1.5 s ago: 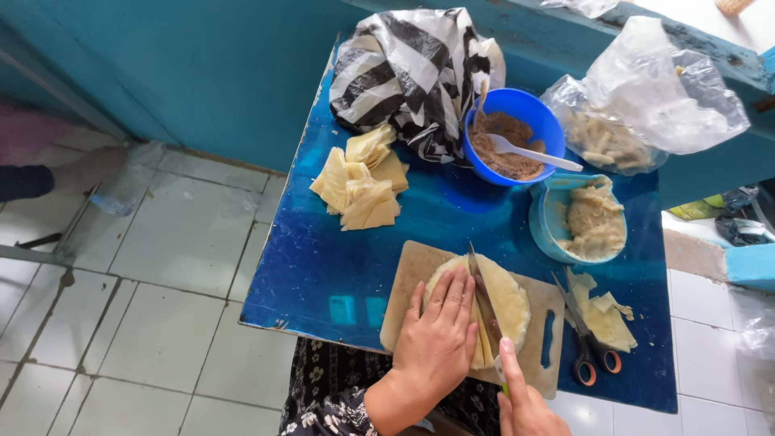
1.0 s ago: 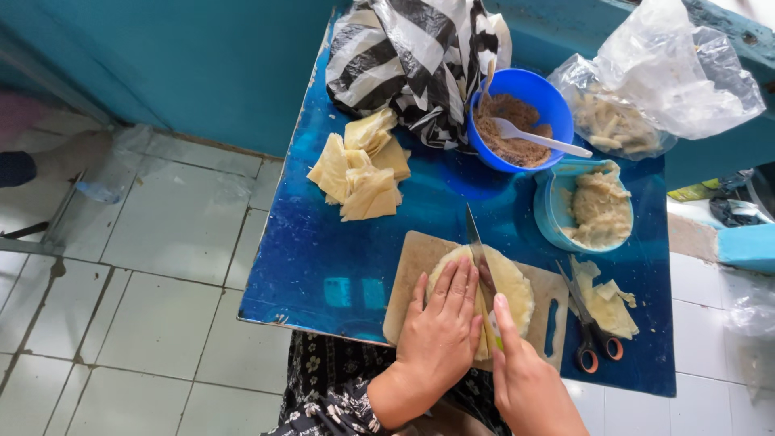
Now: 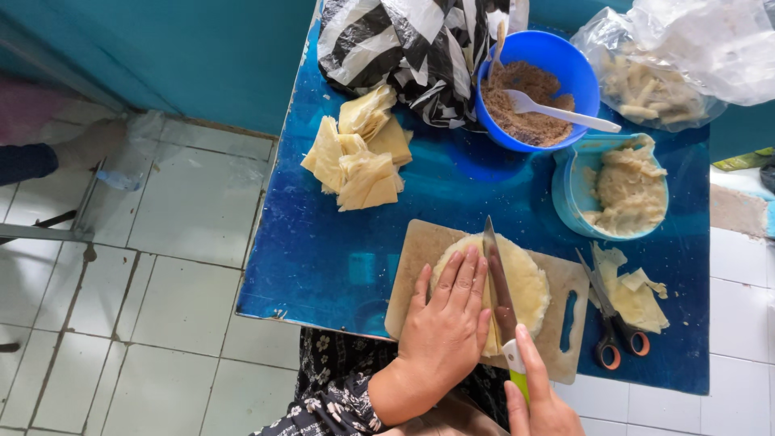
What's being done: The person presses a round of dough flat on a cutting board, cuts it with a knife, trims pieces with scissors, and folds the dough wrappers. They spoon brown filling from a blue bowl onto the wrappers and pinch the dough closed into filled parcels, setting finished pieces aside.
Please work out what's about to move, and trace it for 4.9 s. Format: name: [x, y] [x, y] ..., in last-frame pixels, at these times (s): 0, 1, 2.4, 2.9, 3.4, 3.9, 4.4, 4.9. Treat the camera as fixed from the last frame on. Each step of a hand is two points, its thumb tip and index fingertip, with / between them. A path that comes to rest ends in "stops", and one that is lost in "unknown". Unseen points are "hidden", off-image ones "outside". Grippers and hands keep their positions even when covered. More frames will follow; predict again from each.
green-handled knife: [506, 321] [494, 296] [710, 315] [716, 323] stops
black and orange scissors: [609, 314] [609, 314] [609, 314] [629, 331] [623, 331] [553, 383] [527, 328] [514, 305]
half-round stack of dough wrappers: [458, 252] [458, 252] [491, 332] [504, 332] [509, 330] [507, 316] stops
left hand: [487, 311]/[480, 259] [483, 313]/[476, 261] [493, 300]/[465, 272] [511, 282]/[488, 264] [521, 284]/[500, 267] [522, 274]/[504, 247] stops
right hand: [510, 387]/[525, 332] [494, 364]/[507, 306] [686, 369]/[724, 338] [650, 384]/[672, 368] [644, 374]/[658, 347] outside/[575, 406] [572, 363]/[552, 360] [552, 344]/[534, 337]

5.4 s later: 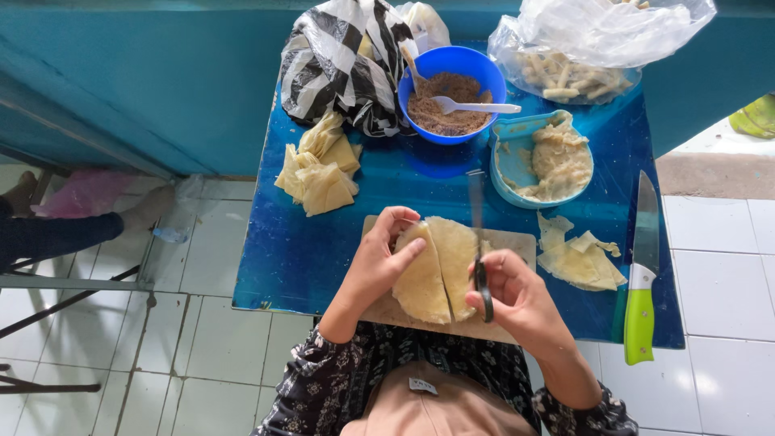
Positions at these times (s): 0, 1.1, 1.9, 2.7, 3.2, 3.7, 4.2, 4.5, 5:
black and orange scissors: [480, 264] [429, 234] [483, 368] [458, 344] [449, 341] [448, 337] [459, 347] [481, 257] [401, 230]
half-round stack of dough wrappers: [421, 279] [423, 278] [425, 274] [417, 270] [416, 268] [413, 271] [407, 275] [419, 316] [339, 312]
left hand: [424, 241]/[415, 217] [435, 284]/[428, 253] [426, 266]/[427, 247] [417, 263]/[422, 245] [419, 261]/[422, 242] [415, 264]/[418, 244] [407, 272]/[414, 248] [417, 319]/[418, 289] [333, 320]/[343, 285]
right hand: [467, 296]/[475, 270] [426, 263]/[434, 238] [501, 393]/[493, 384] [467, 364]/[460, 360] [455, 357]/[453, 351] [453, 356]/[451, 350] [463, 368]/[461, 346] [439, 301]/[460, 259] [353, 292]/[367, 250]

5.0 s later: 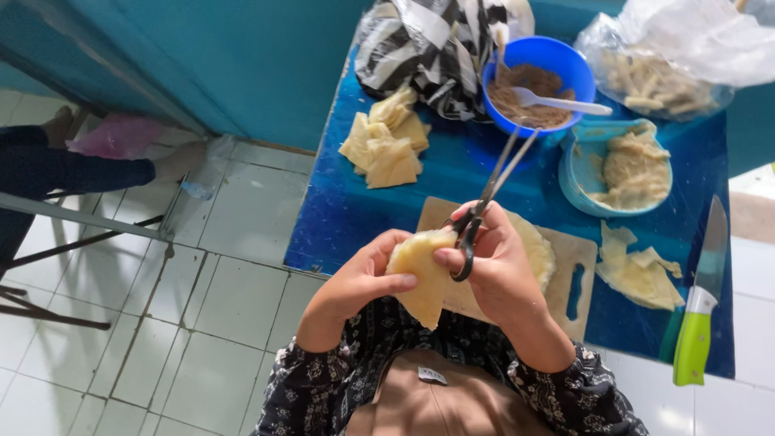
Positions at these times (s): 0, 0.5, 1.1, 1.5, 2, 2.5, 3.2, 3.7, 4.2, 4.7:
black and orange scissors: [481, 206] [463, 197] [377, 302] [367, 306] [371, 308] [365, 301] [348, 283] [347, 280] [456, 292] [641, 301]
half-round stack of dough wrappers: [421, 274] [391, 234] [358, 255] [352, 258] [350, 262] [344, 255] [346, 252] [346, 251] [363, 245] [375, 225]
left hand: [416, 279]/[424, 249] [380, 240]/[384, 220] [343, 257]/[352, 246] [335, 263]/[337, 253] [332, 265]/[333, 254] [325, 245]/[331, 254] [324, 244]/[325, 253] [324, 241]/[330, 247] [346, 249]/[351, 215] [368, 234]/[369, 212]
right hand: [442, 255]/[458, 217] [434, 226]/[451, 201] [379, 333]/[378, 317] [362, 332]/[367, 313] [368, 334]/[373, 316] [359, 327]/[367, 310] [340, 308]/[353, 296] [337, 303]/[349, 293] [445, 329]/[449, 298] [602, 343]/[611, 311]

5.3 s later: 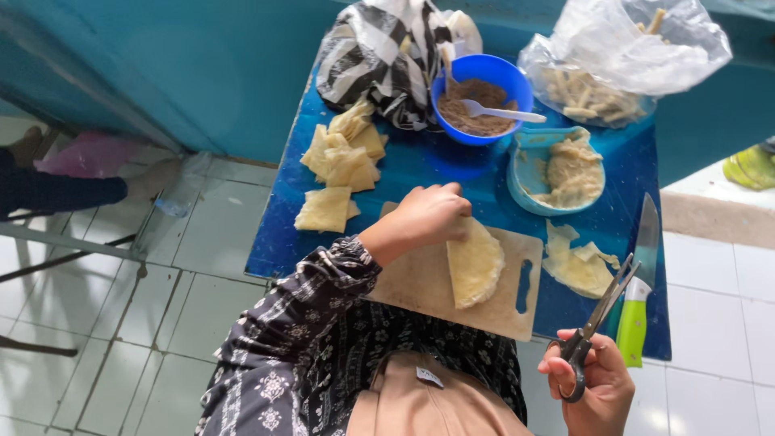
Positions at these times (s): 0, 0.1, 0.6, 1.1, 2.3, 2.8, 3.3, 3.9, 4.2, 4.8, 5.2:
black and orange scissors: [589, 331] [596, 334] [597, 331] [597, 323] [493, 348] [419, 335] [413, 333] [414, 335] [409, 329] [405, 325] [402, 324]
half-round stack of dough wrappers: [473, 263] [473, 263] [475, 268] [480, 271] [426, 260] [398, 286] [397, 287] [395, 287] [397, 289] [392, 291] [389, 290]
left hand: [463, 241]/[464, 219] [464, 241]/[465, 216] [466, 239]/[468, 218] [466, 237]/[476, 230] [415, 255]/[408, 242] [381, 290]/[380, 277] [379, 291]/[379, 275] [378, 276]/[385, 278] [382, 283]/[383, 287] [376, 276]/[387, 282] [373, 274]/[383, 280]
right hand: [556, 360]/[566, 332] [566, 360]/[574, 336] [568, 352]/[578, 333] [567, 343]/[577, 327] [502, 392]/[486, 365] [420, 371]/[418, 356] [405, 368]/[410, 349] [410, 367]/[414, 351] [405, 361]/[406, 342] [399, 357]/[400, 339] [397, 351]/[401, 340]

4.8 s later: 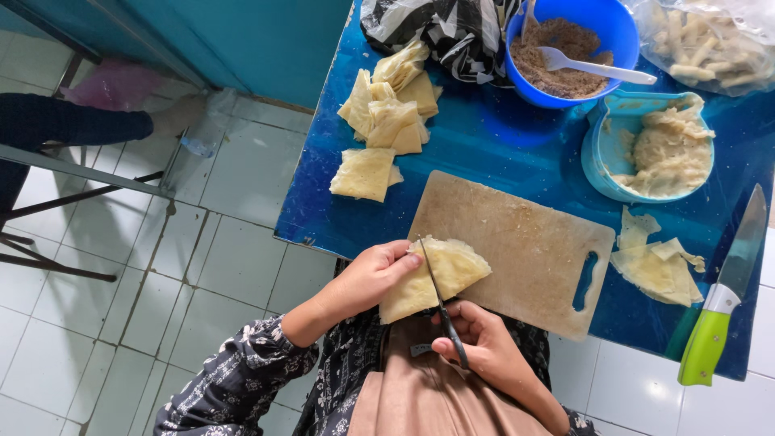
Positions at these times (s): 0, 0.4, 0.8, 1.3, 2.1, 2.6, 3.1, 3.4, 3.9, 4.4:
black and orange scissors: [443, 310] [440, 309] [468, 324] [696, 328] [697, 219] [698, 209] stops
half-round stack of dough wrappers: [434, 274] [432, 272] [421, 261] [465, 249] [376, 145] [372, 146] [358, 153] stops
thin triangular dough wrapper: hidden hidden hidden hidden hidden [343, 147] [430, 147] [400, 151] [359, 158] [350, 152]
left hand: [419, 258]/[429, 264] [415, 255]/[424, 261] [400, 256]/[416, 238] [467, 281]/[454, 232] [367, 140]/[356, 127] [337, 136]/[323, 133] [423, 163]/[409, 156] [380, 168]/[373, 145] [338, 156]/[342, 152] [346, 167]/[352, 144]
right hand: [435, 345]/[437, 324] [433, 339]/[437, 325] [469, 364]/[462, 331] [654, 332]/[679, 316] [677, 224]/[715, 227] [696, 217]/[719, 220] [452, 179]/[450, 163] [420, 144]/[406, 144] [399, 138]/[385, 138] [384, 137]/[380, 118]

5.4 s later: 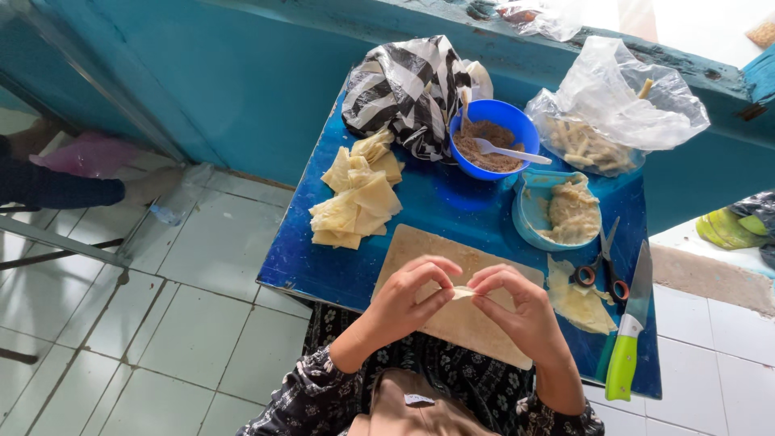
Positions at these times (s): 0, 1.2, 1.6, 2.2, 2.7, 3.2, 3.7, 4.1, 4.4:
thin triangular dough wrapper: [461, 292] [452, 298] [448, 300] [445, 276] stops
torn dough wrapper scraps: [579, 300] [579, 300] [579, 300] [579, 300] [569, 288] [568, 316] [583, 299] [514, 306] [519, 305]
left hand: [449, 294]/[444, 288] [438, 297]/[444, 279] [439, 299]/[448, 291] [438, 277]/[421, 266] [497, 306]/[493, 302] [547, 328]/[551, 322] [558, 313]/[563, 295] [504, 286]/[519, 290] [511, 289]/[525, 290]
right hand: [477, 302]/[478, 293] [458, 284]/[460, 278] [459, 286]/[459, 279] [453, 268]/[458, 253] [570, 302]/[575, 302] [577, 314]/[583, 301] [598, 280]/[594, 280] [537, 293]/[531, 278] [532, 290]/[530, 285]

